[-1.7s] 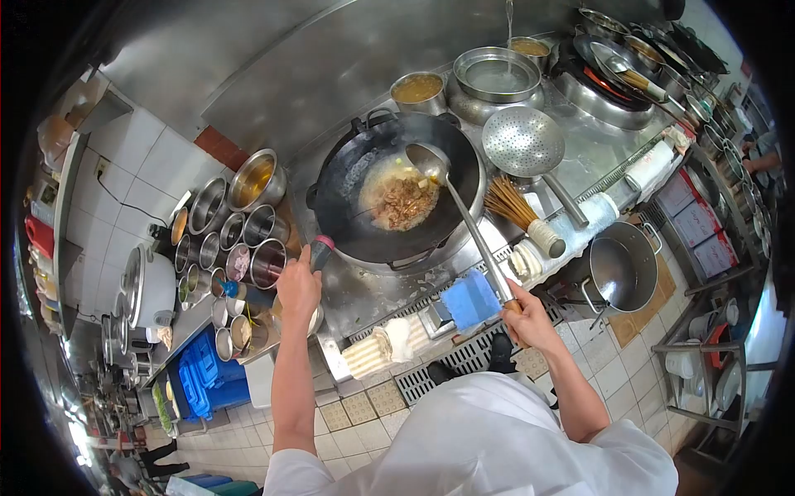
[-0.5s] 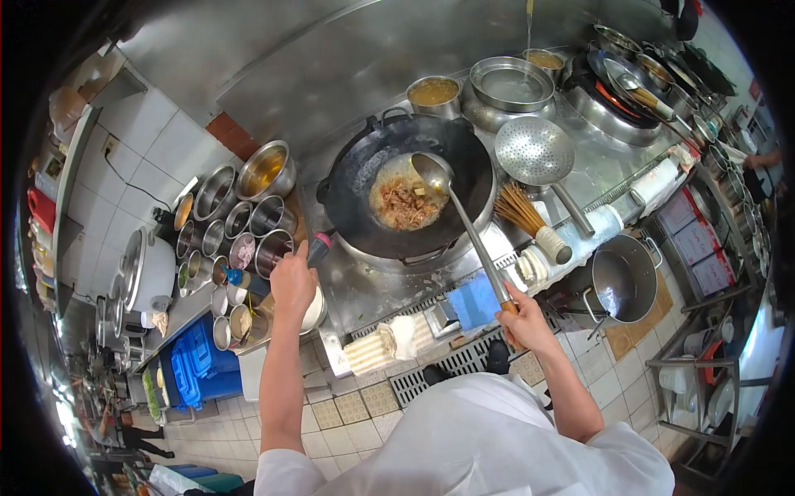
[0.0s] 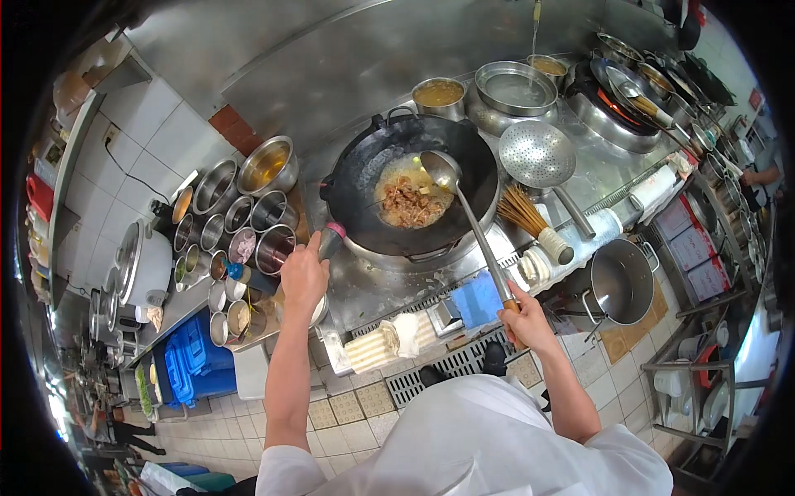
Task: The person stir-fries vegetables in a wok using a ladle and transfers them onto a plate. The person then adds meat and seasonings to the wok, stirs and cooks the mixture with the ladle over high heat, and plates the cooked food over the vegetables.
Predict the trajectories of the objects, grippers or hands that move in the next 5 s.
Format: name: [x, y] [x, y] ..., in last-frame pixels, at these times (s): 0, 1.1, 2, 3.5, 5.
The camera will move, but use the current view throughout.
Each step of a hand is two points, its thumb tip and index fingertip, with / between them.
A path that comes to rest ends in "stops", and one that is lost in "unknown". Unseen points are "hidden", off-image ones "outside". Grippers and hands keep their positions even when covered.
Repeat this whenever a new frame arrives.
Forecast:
long steel ladle with wooden grip: [477, 229] [422, 208] [466, 233] [438, 228] [498, 216]
red-capped squeeze bottle: [323, 249] [237, 299] [243, 299] stops
blue-capped squeeze bottle: [252, 278] [252, 278] [252, 278] [252, 278] [357, 206]
left hand: [325, 262]/[316, 231] [253, 289]/[232, 287] [430, 277]/[419, 262] [253, 286]/[232, 295] [374, 195]/[375, 182]
right hand: [500, 311]/[505, 279] [447, 257]/[454, 230] [530, 300]/[526, 271] [482, 295]/[486, 266] [524, 307]/[530, 277]

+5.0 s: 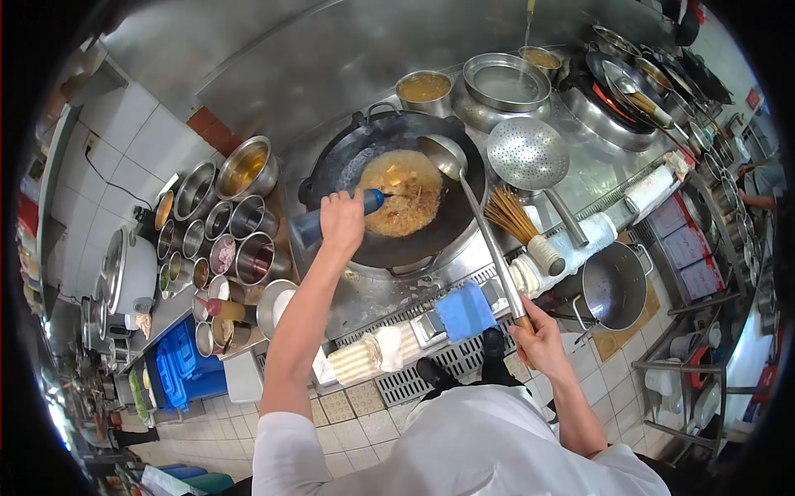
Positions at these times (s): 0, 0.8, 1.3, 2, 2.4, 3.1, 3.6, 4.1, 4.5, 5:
long steel ladle with wooden grip: [484, 228] [448, 259] [447, 224] [434, 228] [450, 250] [481, 224] [513, 160] [540, 93] [501, 132] [325, 333]
blue-capped squeeze bottle: [333, 217] [296, 244] [205, 275] [233, 285] stops
left hand: [351, 205]/[351, 190] [306, 231]/[292, 212] [212, 265]/[190, 268] [235, 269]/[228, 281] [408, 290]/[400, 273] [444, 254]/[436, 261] [450, 253]/[443, 261] [458, 246]/[451, 252] [435, 282]/[418, 267] [292, 336]/[282, 338]
right hand: [510, 327]/[517, 293] [520, 344]/[513, 311] [463, 297]/[473, 266] [521, 266]/[507, 240] [508, 331]/[504, 311] [536, 284]/[526, 260] [558, 224]/[551, 201] [549, 129]/[549, 129] [527, 221]/[520, 198] [402, 378]/[388, 350]

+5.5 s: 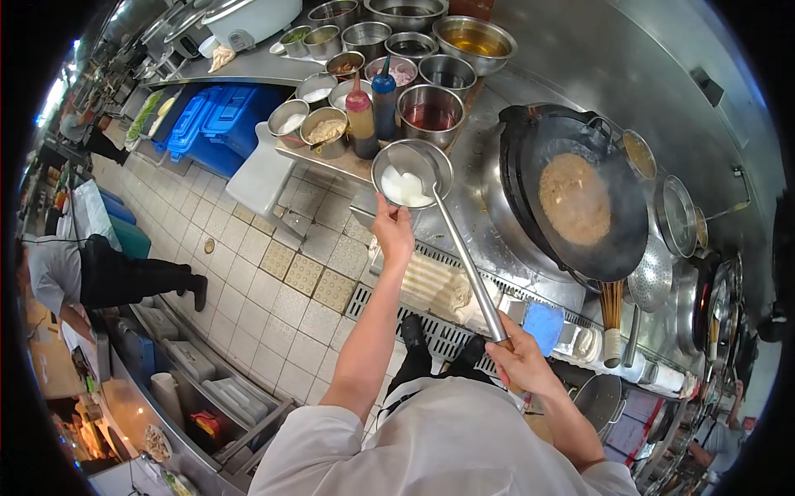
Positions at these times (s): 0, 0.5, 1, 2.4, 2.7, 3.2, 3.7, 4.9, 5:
black wok: [580, 198] [580, 198] [580, 198] [580, 198] [580, 205] [587, 230] stops
long steel ladle with wooden grip: [460, 246] [482, 249] [596, 269] [676, 269] [674, 276] [672, 294] [669, 288] [661, 297] [664, 297]
folded white cloth: [467, 298] [467, 298] [479, 296] [550, 279] [554, 271] [556, 292] [548, 293] [558, 283] [545, 295]
left hand: [404, 205]/[377, 191] [404, 207]/[377, 193] [480, 304]/[478, 267] [560, 256]/[567, 272] [567, 264]/[571, 266] [573, 279]/[577, 286] [562, 283]/[566, 289] [573, 269]/[580, 280] [557, 286]/[564, 289]
right hand: [489, 345]/[492, 306] [539, 321]/[522, 299] [607, 372]/[601, 340] [659, 343]/[662, 309] [651, 361]/[659, 330] [643, 380]/[653, 345] [635, 367]/[651, 331] [633, 368]/[644, 336] [636, 370]/[647, 337]

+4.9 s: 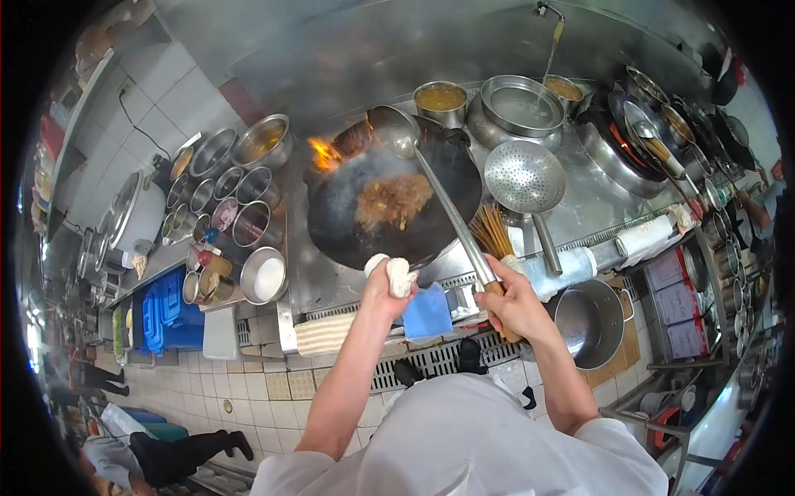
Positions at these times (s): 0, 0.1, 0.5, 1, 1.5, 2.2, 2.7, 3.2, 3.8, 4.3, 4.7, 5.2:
black wok: [394, 203] [396, 208] [396, 210] [391, 191] [400, 223] [387, 199] [368, 186] [378, 185] [368, 225] [377, 228] [371, 223] [366, 253]
long steel ladle with wooden grip: [450, 211] [453, 207] [460, 201] [448, 219] [448, 225] [428, 184] [274, 162] [262, 154] [396, 235] [413, 229] [437, 252] [375, 296]
folded white cloth: [393, 273] [396, 289] [396, 290] [392, 259] [398, 301] [386, 280] [369, 261] [376, 259] [347, 296] [354, 307] [346, 305] [321, 337]
left hand: [386, 255]/[398, 258] [390, 276]/[399, 274] [391, 275]/[398, 273] [391, 240]/[400, 243] [397, 277]/[405, 278] [388, 266]/[391, 265] [371, 247]/[377, 241] [376, 242]/[380, 244] [353, 279]/[355, 280] [362, 293]/[364, 290] [352, 293]/[355, 290] [328, 326]/[331, 325]
right hand: [478, 295]/[477, 255] [481, 295]/[479, 253] [491, 292]/[493, 251] [485, 300]/[484, 263] [499, 333]/[500, 292] [467, 291]/[470, 249] [294, 207]/[297, 184] [274, 196]/[279, 180] [407, 355]/[421, 324] [417, 346]/[434, 313] [428, 322]/[441, 293] [406, 349]/[394, 338]

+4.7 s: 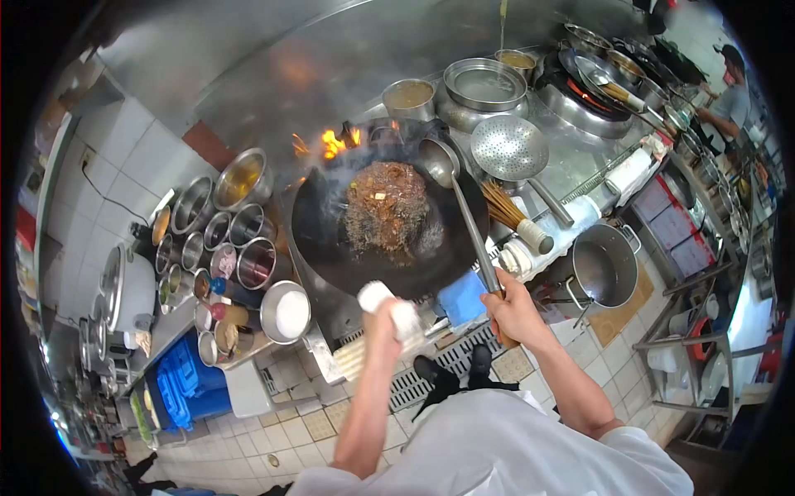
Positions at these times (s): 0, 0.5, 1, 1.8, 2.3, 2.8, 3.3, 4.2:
black wok: [390, 223] [395, 254] [382, 296] outside outside outside outside outside
long steel ladle with wooden grip: [472, 228] [436, 283] [423, 389] outside outside outside outside outside
folded white cloth: [391, 310] [376, 351] [333, 374] outside outside outside outside outside
left hand: [394, 296]/[396, 293] [380, 338]/[381, 336] [344, 366]/[349, 362] outside outside outside outside outside
right hand: [485, 296]/[485, 266] [482, 324]/[465, 318] [437, 467]/[429, 440] outside outside outside outside outside

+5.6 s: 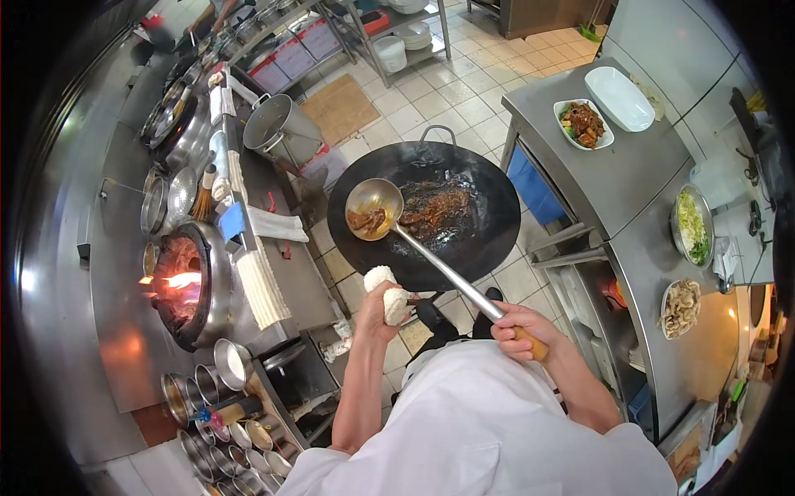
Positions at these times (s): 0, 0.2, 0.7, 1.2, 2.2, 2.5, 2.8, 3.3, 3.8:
black wok: [424, 216] [420, 214] [407, 190] [417, 223] [408, 220] [411, 208] [418, 214] [401, 203] [418, 229]
long steel ladle with wooden grip: [442, 267] [460, 256] [450, 245] [451, 261] [479, 252] [469, 246] [458, 257] [456, 260] [459, 271]
folded white cloth: [389, 294] [385, 298] [395, 275] [378, 305] [372, 302] [386, 291] [376, 295] [386, 285] [376, 302]
left hand: [396, 281]/[394, 279] [393, 285]/[391, 281] [404, 266]/[399, 260] [387, 295]/[382, 288] [380, 291]/[377, 287] [396, 280]/[389, 274] [385, 282]/[381, 277] [393, 275]/[384, 266] [383, 290]/[381, 289]
right hand: [501, 320]/[479, 303] [513, 313]/[493, 294] [493, 317]/[476, 287] [506, 310]/[482, 296] [525, 310]/[507, 292] [502, 308]/[491, 283] [527, 316]/[500, 299] [508, 325]/[487, 304] [517, 328]/[493, 311]

